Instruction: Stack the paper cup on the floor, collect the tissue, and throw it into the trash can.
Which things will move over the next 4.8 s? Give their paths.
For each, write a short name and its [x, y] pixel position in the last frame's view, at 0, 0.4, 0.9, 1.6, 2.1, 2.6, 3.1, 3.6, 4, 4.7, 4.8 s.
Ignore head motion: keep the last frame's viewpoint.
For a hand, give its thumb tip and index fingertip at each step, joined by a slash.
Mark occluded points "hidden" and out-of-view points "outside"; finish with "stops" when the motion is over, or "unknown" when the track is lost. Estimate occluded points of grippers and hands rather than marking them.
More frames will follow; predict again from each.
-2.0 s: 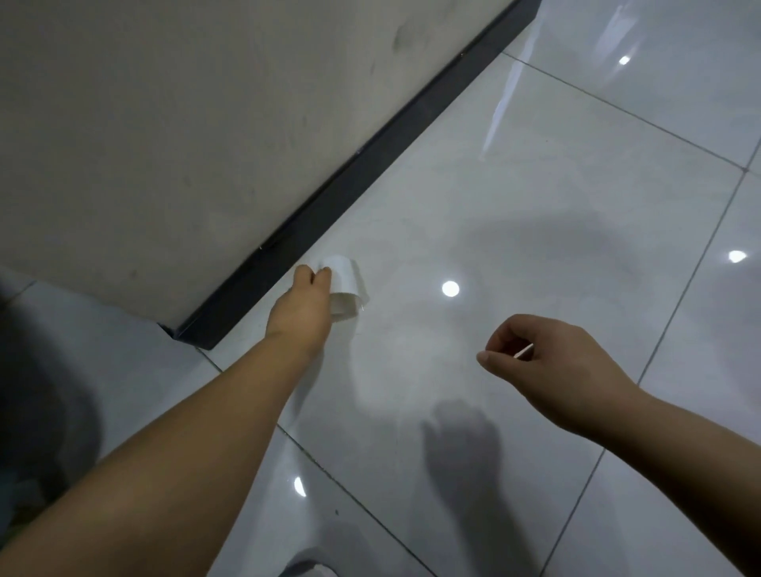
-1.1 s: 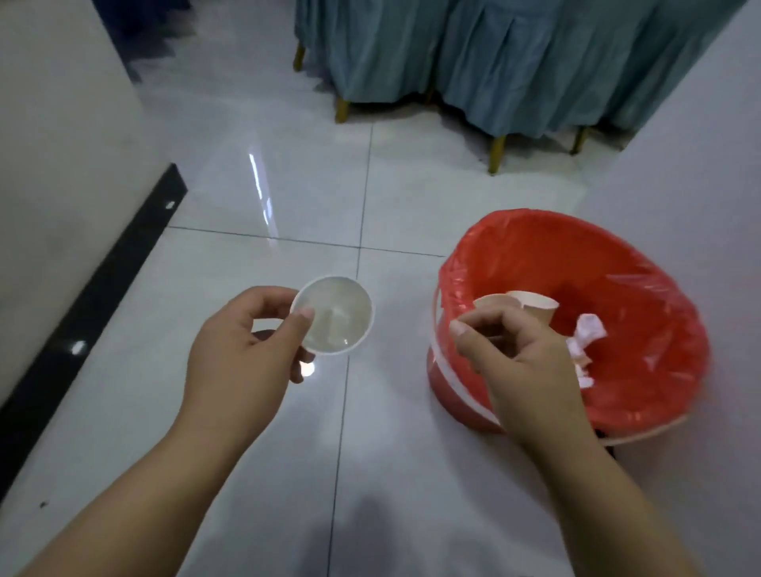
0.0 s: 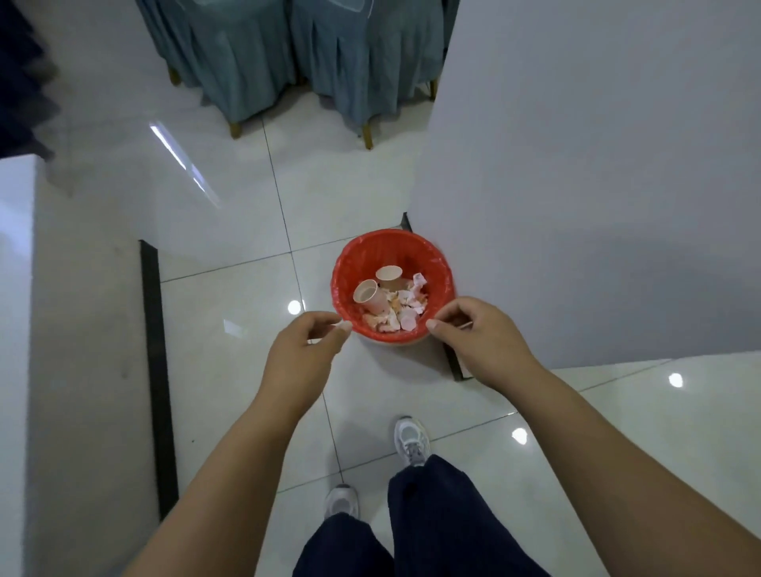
left hand: [344, 318]/[342, 313] [372, 401]/[376, 404] outside unknown
right hand: [429, 322]/[432, 322] [460, 445]/[468, 454] outside unknown

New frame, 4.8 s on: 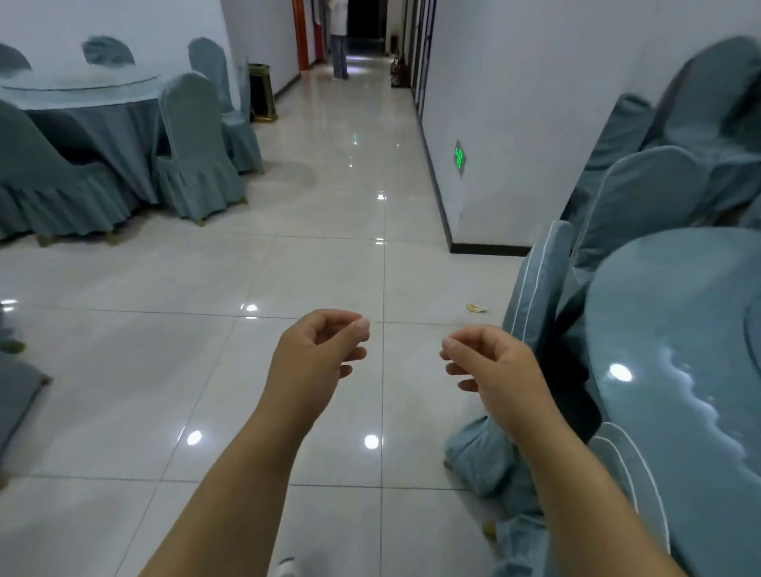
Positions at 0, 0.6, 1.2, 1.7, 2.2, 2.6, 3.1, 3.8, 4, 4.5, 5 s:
white paper cup: hidden hidden [517, 366] [517, 366] [517, 366] [517, 366] [517, 366] [502, 330] [497, 322] [492, 313] [508, 275]
stained folded tissue: [477, 308] [477, 308] [477, 308] [477, 308] [477, 308] [477, 308] [477, 308] [477, 308] [477, 308] [484, 313] [495, 278]
left hand: [361, 318]/[364, 318] [370, 200]/[373, 203] [427, 179]/[428, 181] [466, 191]/[466, 192] [500, 246]/[499, 247] [492, 297]/[491, 298] [504, 326]/[505, 327] [489, 315]/[496, 314] [478, 311]/[492, 307] [481, 311]/[482, 313] [500, 278]/[496, 276]
right hand: [445, 340]/[445, 343] [413, 235]/[413, 237] [442, 203]/[442, 206] [477, 218]/[477, 222] [497, 267]/[497, 269] [494, 318]/[493, 319] [508, 360]/[526, 363] [497, 338]/[511, 335] [490, 329]/[505, 328] [485, 314]/[497, 320] [503, 279]/[508, 283]

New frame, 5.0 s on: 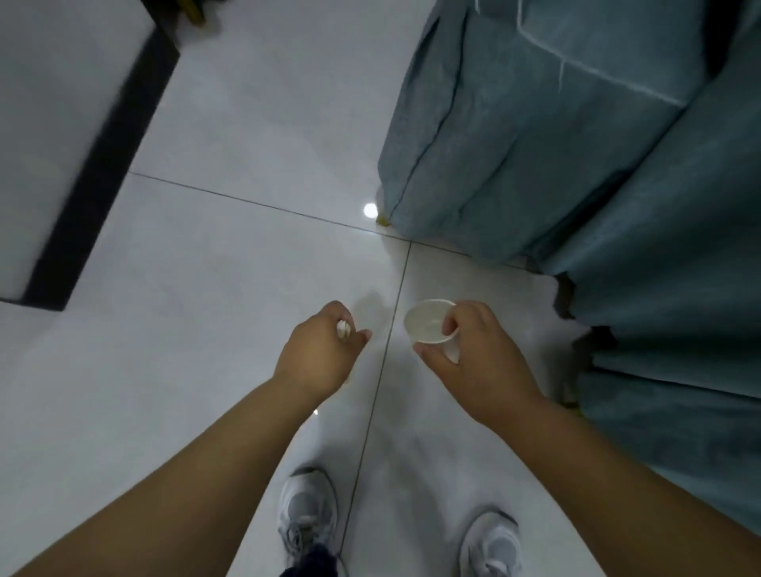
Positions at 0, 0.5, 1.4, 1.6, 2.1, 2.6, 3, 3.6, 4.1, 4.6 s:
white paper cup: [432, 326] hidden hidden hidden hidden hidden hidden outside outside outside
stained folded tissue: [344, 328] hidden hidden hidden hidden hidden hidden outside outside outside

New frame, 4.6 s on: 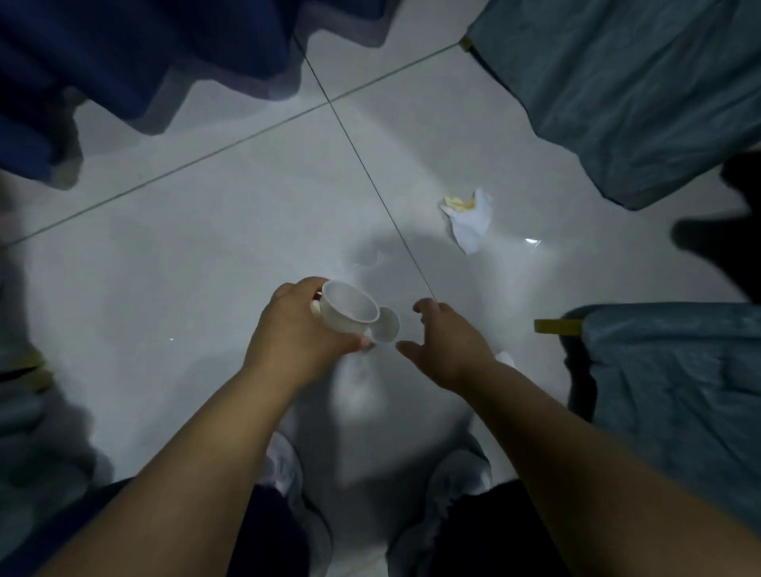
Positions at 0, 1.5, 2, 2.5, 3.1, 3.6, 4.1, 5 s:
white paper cup: [346, 308] [370, 257] [387, 279] [379, 253] [376, 243] [355, 315] hidden hidden
stained folded tissue: [316, 307] [353, 248] [371, 271] [362, 248] [359, 237] [324, 314] hidden hidden
white paper cup: [383, 325] [395, 253] [404, 273] [398, 246] [394, 240] [381, 310] [338, 173] hidden
crumpled brown-stained tissue: [504, 359] [504, 359] [482, 361] [468, 256] [441, 251] [460, 318] hidden hidden
white yellow-stained tissue: [467, 218] [467, 218] [467, 218] [467, 218] [439, 238] [465, 292] hidden hidden
left hand: [374, 337]/[347, 292] [386, 287]/[379, 225] [401, 311]/[400, 251] [397, 283]/[388, 223] [392, 268]/[384, 213] [387, 352]/[356, 261] unknown
right hand: [395, 342]/[412, 302] [432, 258]/[445, 251] [471, 384]/[491, 351] [465, 266]/[479, 237] [443, 251]/[445, 237] [461, 301]/[476, 286] unknown

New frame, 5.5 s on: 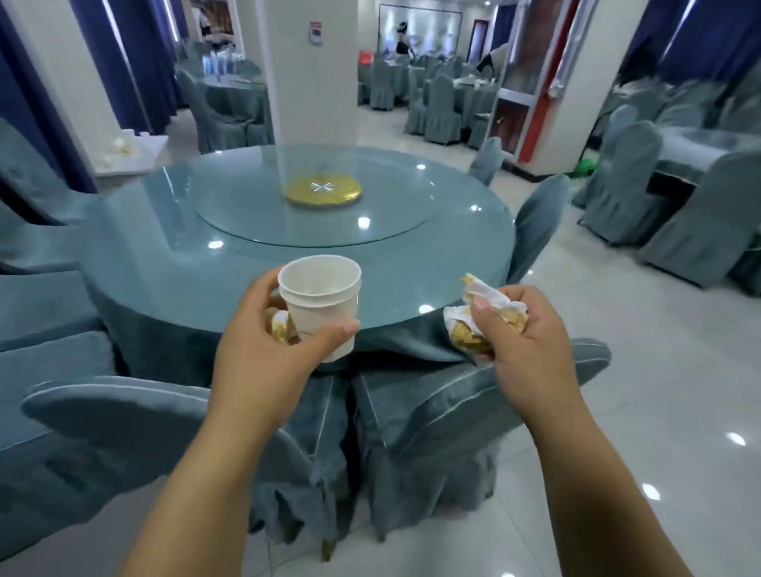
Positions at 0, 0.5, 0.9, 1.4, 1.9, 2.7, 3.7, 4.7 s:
white paper cup: [321, 316] [593, 262] [670, 213] [713, 208] [680, 171] [620, 136] [536, 109] [440, 100]
stained folded tissue: [283, 326] [565, 261] [646, 211] [697, 208] [669, 172] [614, 136] [532, 109] [440, 101]
white paper cup: [320, 280] [596, 237] [673, 194] [712, 194] [680, 160] [617, 128] [533, 104] [437, 96]
crumpled brown-stained tissue: [466, 332] [678, 324] [741, 276] outside [721, 190] [649, 144] [553, 112] [457, 85]
white yellow-stained tissue: [493, 303] [724, 293] outside outside [738, 174] [653, 136] [552, 111] [446, 94]
left hand: [355, 325]/[310, 269] [614, 270]/[585, 230] [688, 217]/[665, 191] [727, 212]/[707, 191] [692, 173]/[674, 159] [628, 135]/[611, 129] [539, 109]/[531, 103] [442, 99]/[435, 97]
right hand: [475, 296]/[481, 304] [701, 293]/[701, 301] outside outside [724, 176]/[728, 180] [646, 138]/[649, 140] [548, 113]/[550, 113] [445, 94]/[446, 95]

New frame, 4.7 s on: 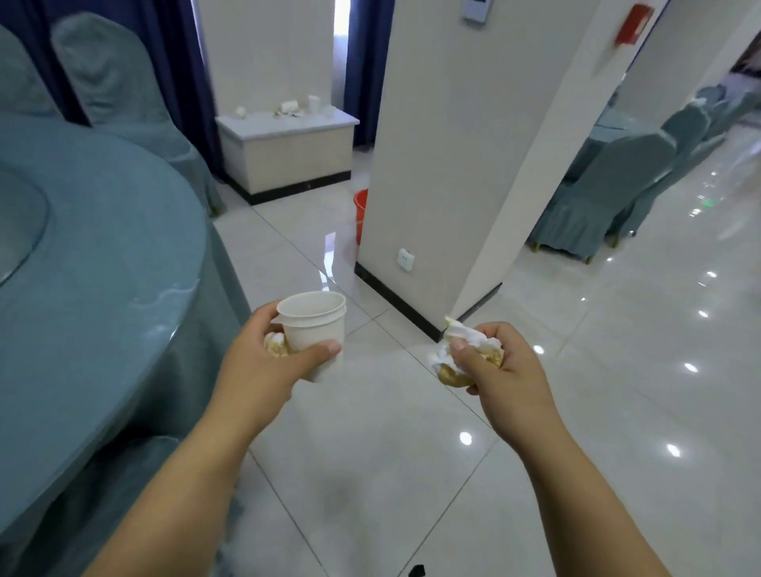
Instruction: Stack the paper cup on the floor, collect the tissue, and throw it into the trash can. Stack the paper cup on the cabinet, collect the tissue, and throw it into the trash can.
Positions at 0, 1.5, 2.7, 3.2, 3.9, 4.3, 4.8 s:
white paper cup: [314, 339] [273, 101] [341, 107] [365, 144] hidden hidden hidden
stained folded tissue: [276, 344] [262, 99] hidden hidden hidden hidden hidden
white paper cup: [312, 307] [271, 91] [343, 105] [368, 144] hidden hidden hidden
crumpled brown-stained tissue: [449, 368] [321, 111] [360, 121] [373, 154] hidden hidden hidden
white yellow-stained tissue: [473, 340] [327, 107] [367, 120] [380, 152] [390, 168] [390, 168] hidden
left hand: [335, 341]/[307, 302] [280, 102]/[266, 90] [344, 107]/[344, 106] [368, 144]/[368, 145] [375, 159]/[374, 161] [358, 118]/[357, 121] [303, 81]/[303, 83]
right hand: [454, 338]/[462, 347] [320, 102]/[321, 104] [365, 116]/[368, 119] [378, 151]/[383, 156] [383, 165]/[385, 167] [371, 129]/[371, 129] [321, 84]/[321, 83]

